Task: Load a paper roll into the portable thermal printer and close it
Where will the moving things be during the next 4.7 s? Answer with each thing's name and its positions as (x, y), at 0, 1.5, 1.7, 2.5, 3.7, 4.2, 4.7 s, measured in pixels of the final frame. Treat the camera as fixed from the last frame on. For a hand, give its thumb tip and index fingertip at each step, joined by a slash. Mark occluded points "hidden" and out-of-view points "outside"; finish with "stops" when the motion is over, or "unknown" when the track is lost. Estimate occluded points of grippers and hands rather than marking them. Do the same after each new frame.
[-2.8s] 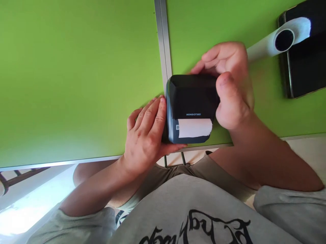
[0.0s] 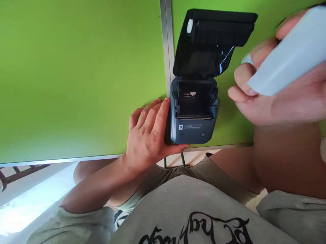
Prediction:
white paper roll with narrow core: (290, 54) (235, 67) stops
thin white paper roll with wide black core: (275, 47) (275, 47) (273, 44) (270, 39) (273, 46) (237, 69) (201, 93)
right hand: (311, 36)/(238, 36) (264, 70)/(293, 29) unknown

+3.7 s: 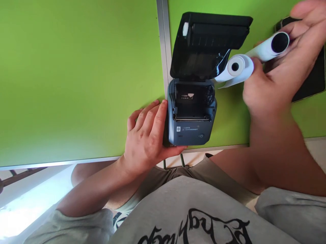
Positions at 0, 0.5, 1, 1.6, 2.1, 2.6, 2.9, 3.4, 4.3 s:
black portable thermal printer: (193, 102) (192, 104) (191, 103) (192, 102) (192, 102) (193, 110) stops
thin white paper roll with wide black core: (269, 48) (235, 71) (199, 95) (188, 109) (194, 113) (196, 129) stops
left hand: (188, 147)/(168, 101) (190, 149)/(168, 99) (189, 147)/(168, 103) (185, 146)/(186, 115) (184, 146)/(189, 124) (183, 145)/(188, 124) (184, 144)/(187, 115) (184, 143)/(184, 114) (183, 142)/(183, 114)

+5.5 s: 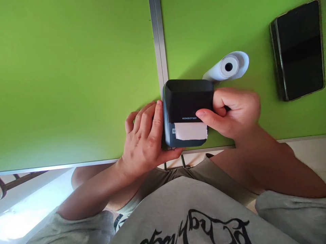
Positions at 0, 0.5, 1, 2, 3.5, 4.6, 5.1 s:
black portable thermal printer: (188, 112) (188, 112) (188, 112) (188, 113) (189, 106) (187, 103) (188, 103)
thin white paper roll with wide black core: (191, 131) (191, 131) (191, 131) (191, 131) (191, 131) (243, 75) (277, 39)
left hand: (187, 148)/(163, 99) (187, 149)/(162, 99) (186, 148)/(165, 106) (186, 148)/(171, 104) (188, 150)/(164, 99) stops
right hand: (191, 111)/(226, 118) (192, 111)/(227, 117) (196, 111)/(223, 117) (204, 112)/(211, 75) (224, 68)/(207, 53) unknown

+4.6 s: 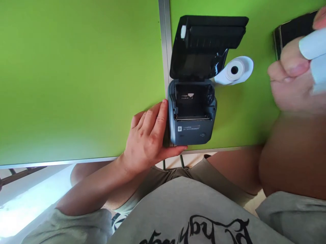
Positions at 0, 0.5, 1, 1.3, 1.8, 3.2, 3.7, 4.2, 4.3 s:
white paper roll with narrow core: (232, 72) (232, 72) (232, 72) (233, 72) (230, 76) (264, 69) (209, 97) (208, 97) (206, 96)
thin white paper roll with wide black core: (250, 77) (284, 43) (274, 41) stops

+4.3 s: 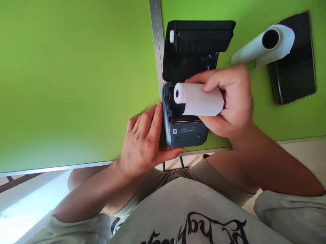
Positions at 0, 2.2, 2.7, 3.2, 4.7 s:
black portable thermal printer: (187, 105) (186, 104) (188, 112) stops
white paper roll with narrow core: (199, 99) (189, 113) (190, 129) stops
left hand: (185, 150)/(162, 104) (179, 147)/(182, 128) (179, 147)/(180, 130) (180, 146)/(179, 116) (185, 150)/(164, 102)
right hand: (189, 112)/(199, 93) (214, 98)/(227, 52) (235, 84)/(223, 59) (189, 119)/(187, 91) (192, 110)/(188, 93)

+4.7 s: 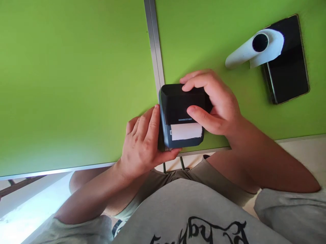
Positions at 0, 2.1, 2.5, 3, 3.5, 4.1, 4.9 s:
black portable thermal printer: (183, 115) (184, 107) stops
white paper roll with narrow core: (186, 131) (186, 131) (184, 114) (185, 111) (204, 98) (229, 80) (217, 83)
right hand: (187, 113)/(183, 96) (206, 87)/(211, 100) (184, 103)/(184, 100) (186, 111)/(181, 102) unknown

